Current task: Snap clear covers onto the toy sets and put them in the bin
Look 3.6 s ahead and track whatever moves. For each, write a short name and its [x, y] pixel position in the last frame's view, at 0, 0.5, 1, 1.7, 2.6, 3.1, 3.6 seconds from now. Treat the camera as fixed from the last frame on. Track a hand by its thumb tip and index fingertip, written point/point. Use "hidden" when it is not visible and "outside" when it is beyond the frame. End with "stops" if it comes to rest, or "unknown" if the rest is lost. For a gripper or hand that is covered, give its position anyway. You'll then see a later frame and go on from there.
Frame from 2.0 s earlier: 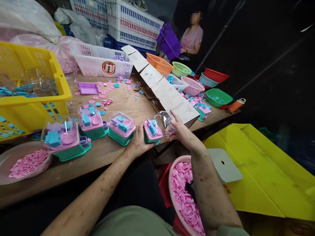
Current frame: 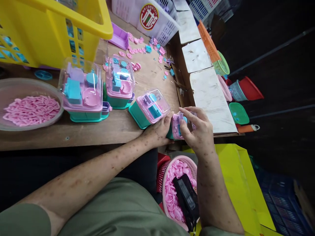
left hand: [170, 140]/[175, 114] [172, 140]/[175, 113] [171, 141]/[175, 114] [175, 142]/[177, 113] [180, 144]/[180, 113] [180, 145]/[179, 113] [179, 146]/[175, 106]
right hand: [181, 121]/[177, 109] [190, 121]/[181, 108] [185, 121]/[177, 110] [189, 123]/[186, 111] [194, 122]/[188, 112] [192, 123]/[187, 112] [187, 124]/[184, 108]

